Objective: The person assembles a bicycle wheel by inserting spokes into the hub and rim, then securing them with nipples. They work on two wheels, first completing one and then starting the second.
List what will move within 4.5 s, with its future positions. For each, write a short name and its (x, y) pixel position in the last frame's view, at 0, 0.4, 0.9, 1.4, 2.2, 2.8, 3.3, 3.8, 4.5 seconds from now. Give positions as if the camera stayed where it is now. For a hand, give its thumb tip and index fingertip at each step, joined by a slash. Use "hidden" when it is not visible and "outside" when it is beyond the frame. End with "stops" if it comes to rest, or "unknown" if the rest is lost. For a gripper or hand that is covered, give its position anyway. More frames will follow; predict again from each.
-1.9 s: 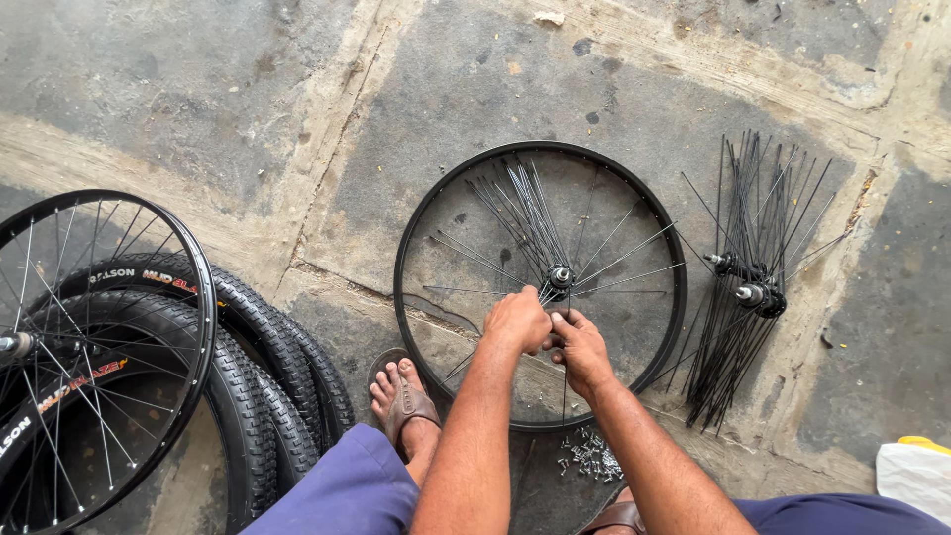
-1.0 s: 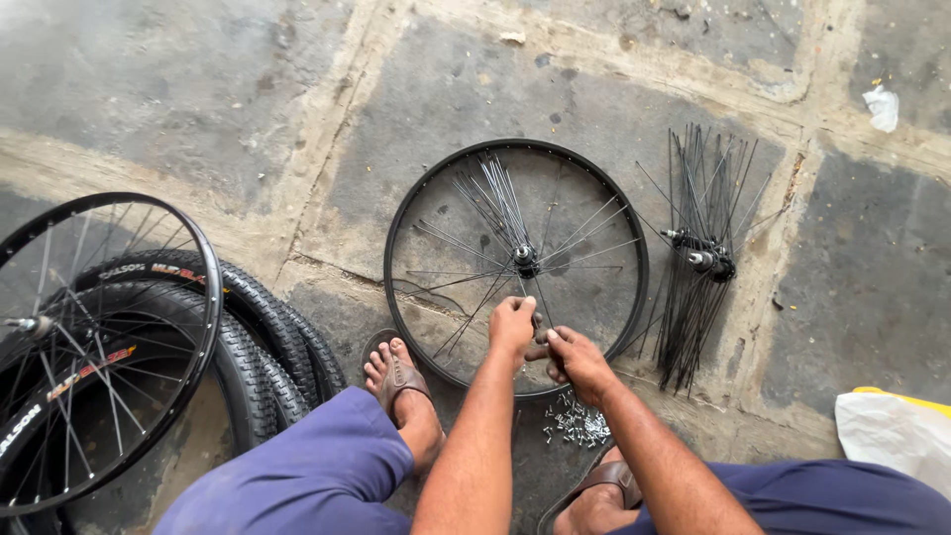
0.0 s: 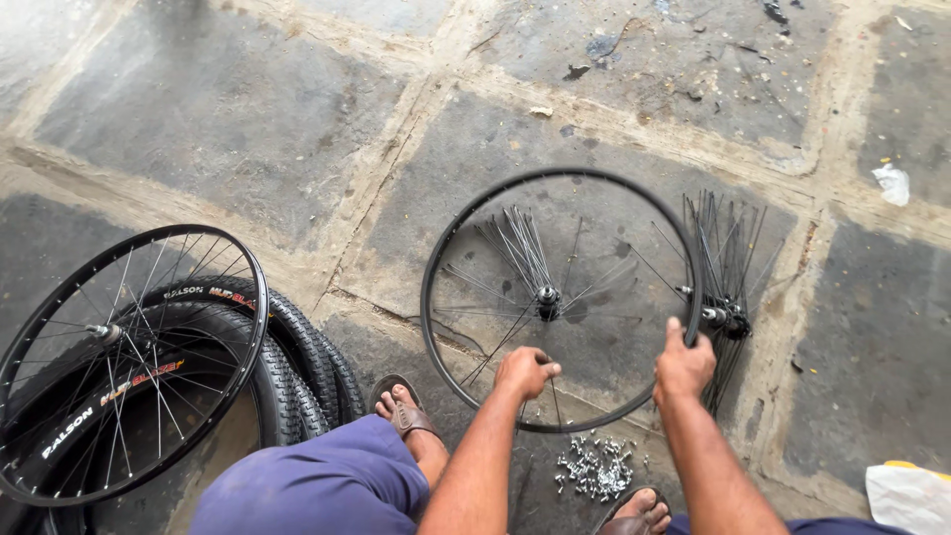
black bicycle wheel rim: (560, 300) (539, 295) (551, 384) (575, 389) (604, 355) (572, 361) (596, 346) (620, 395) (623, 386)
left hand: (565, 367)/(553, 360) (573, 370)/(555, 354) (577, 377)/(548, 368) (573, 377)/(559, 349) (583, 375)/(560, 357) (581, 380)/(557, 350) (584, 377)/(561, 349) (581, 377)/(559, 349) (578, 370)/(563, 346)
right hand: (669, 320)/(675, 331) (700, 348)/(694, 367) (728, 351)/(721, 362) (754, 353)/(739, 361) (785, 345)/(774, 374) (751, 334)/(744, 360) (772, 328)/(771, 357) (799, 329)/(800, 370) (810, 329)/(816, 364)

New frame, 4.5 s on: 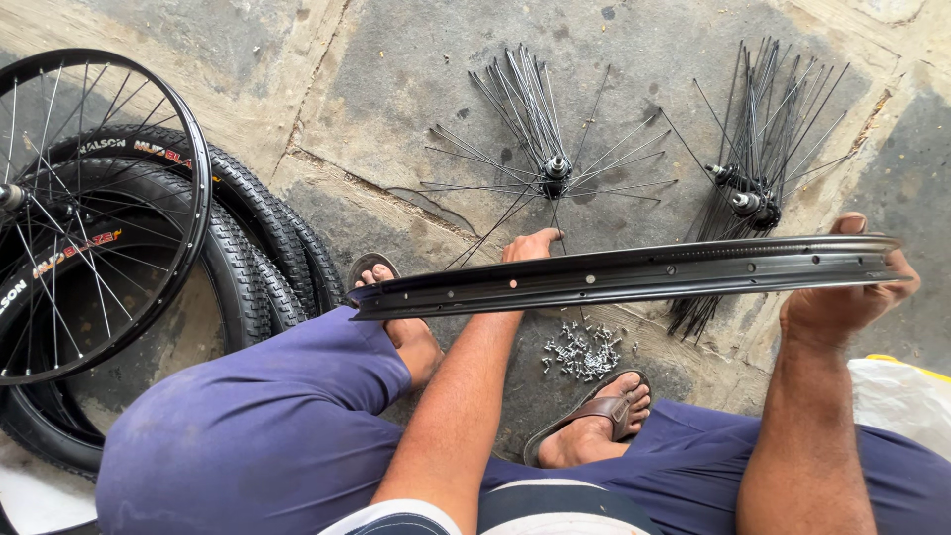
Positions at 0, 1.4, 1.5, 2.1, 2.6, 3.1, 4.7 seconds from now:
black bicycle wheel rim: (627, 276) (577, 212) (566, 167) (610, 154) (607, 159) (604, 156) (524, 133)
wheel hub with fanned spokes: (554, 175) (553, 177) (552, 176) (551, 182) (547, 183) (548, 186) (502, 175)
left hand: (578, 256)/(564, 228) (585, 262)/(561, 234) (580, 263)/(557, 237) (568, 272)/(549, 252) (563, 276)/(545, 256) (563, 280)/(545, 262) (510, 258)/(524, 248)
right hand: (857, 225)/(848, 263) (777, 211)/(778, 220) (767, 196)/(751, 214) (760, 200)/(751, 221) (758, 208)/(746, 231) (756, 199)/(745, 222) (644, 250)/(663, 241)

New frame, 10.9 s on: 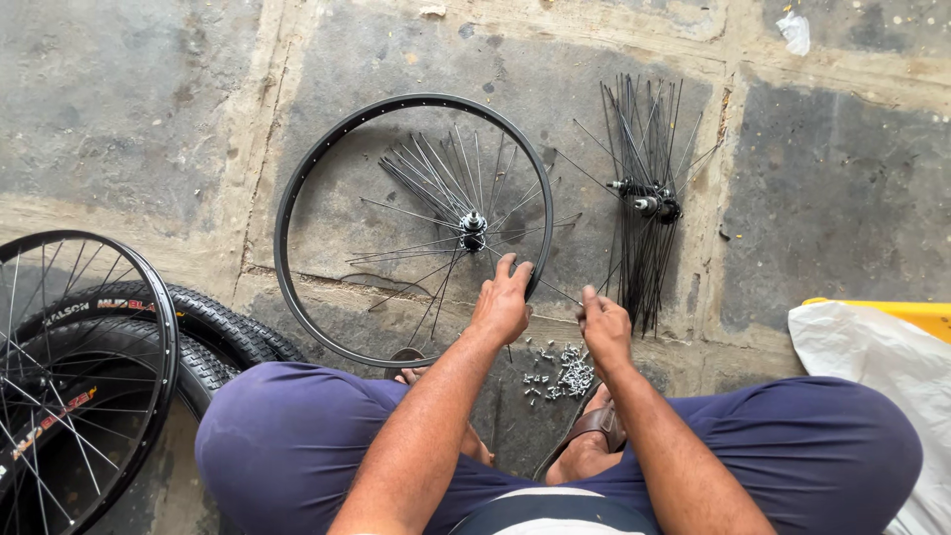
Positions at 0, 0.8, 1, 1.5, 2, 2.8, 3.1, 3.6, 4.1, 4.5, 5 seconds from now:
black bicycle wheel rim: (413, 230) (421, 212) (423, 219) (429, 213) (428, 214) (430, 213) (430, 213) (430, 213) (430, 213) (438, 215) (472, 243)
left hand: (521, 314)/(530, 265) (555, 315)/(525, 279) (560, 325)/(534, 276) (571, 310)/(537, 264) (572, 309)/(538, 265) (571, 306)/(536, 265) (571, 307)/(537, 267) (569, 308)/(535, 267) (570, 307)/(536, 266) (577, 296)/(540, 260) (564, 264)/(531, 252)
right hand: (587, 290)/(581, 318) (603, 255)/(602, 258) (600, 306)/(595, 298) (591, 327)/(591, 319) (586, 325)/(587, 317) (582, 310)/(578, 328) (583, 306)/(577, 327) (586, 308)/(577, 333) (587, 309)/(574, 335) (591, 306)/(574, 328) (561, 306)/(558, 313)

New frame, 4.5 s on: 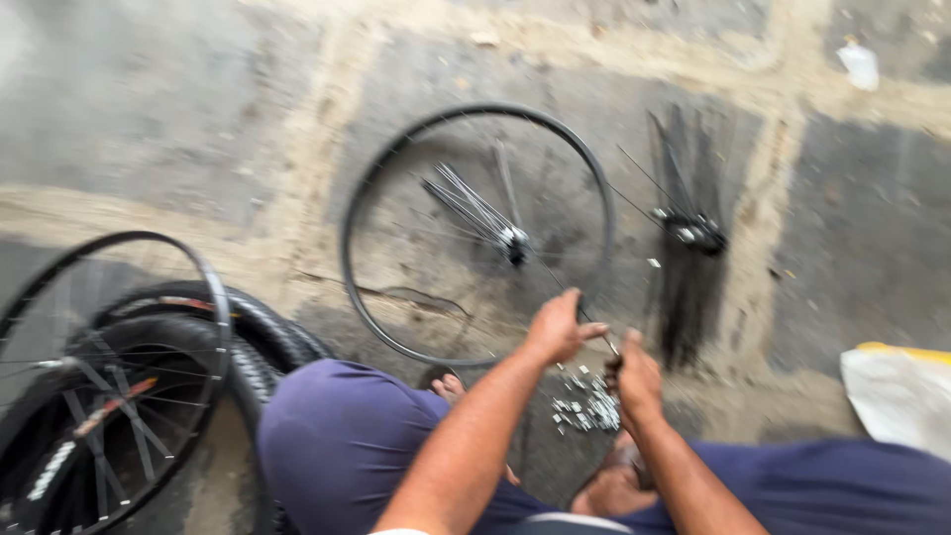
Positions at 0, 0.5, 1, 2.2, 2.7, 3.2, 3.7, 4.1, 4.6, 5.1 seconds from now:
black bicycle wheel rim: (477, 235) (509, 263) (512, 266) (513, 259) (525, 258) (534, 259) (532, 260) (529, 258) (514, 252) (516, 252)
left hand: (613, 324)/(576, 284) (601, 291)/(568, 276) (480, 263)/(478, 261) (548, 317)/(538, 326) (621, 321)/(617, 329) (634, 308)/(630, 318) (635, 301)/(633, 316) (640, 305)/(642, 320) (636, 302)/(635, 313) (632, 304)/(631, 317)
right hand: (627, 335)/(607, 356) (596, 332)/(592, 340) (600, 332)/(602, 344) (601, 325)/(603, 335) (658, 340)/(653, 328) (676, 343)/(673, 340) (666, 348)/(660, 343) (662, 346)/(656, 342) (656, 349)/(654, 341) (640, 351)/(640, 342)

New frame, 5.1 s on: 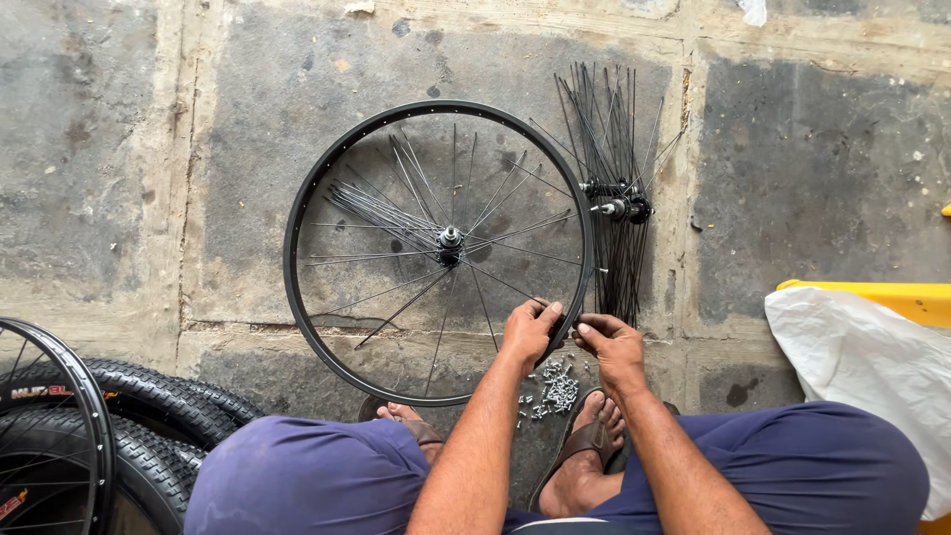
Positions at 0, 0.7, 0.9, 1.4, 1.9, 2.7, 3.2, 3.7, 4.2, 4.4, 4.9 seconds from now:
black bicycle wheel rim: (440, 253) (438, 252) (437, 251) (436, 248) (438, 247) (455, 239) (444, 251) (432, 247) stops
left hand: (568, 289)/(569, 300) (568, 289)/(569, 301) (567, 289)/(568, 304) (564, 290)/(565, 305) (554, 283)/(562, 299) (569, 318)/(557, 320) (579, 300)/(572, 305) (572, 289)/(565, 295) stops
right hand: (583, 325)/(582, 316) (587, 313)/(576, 336) (585, 312)/(576, 335) (585, 318)/(579, 336) (585, 317)/(577, 331) (607, 299)/(598, 292) (639, 311)/(642, 306) (609, 327)/(609, 319) (598, 330)/(599, 322) (595, 330)/(596, 322) (594, 314)/(586, 336)

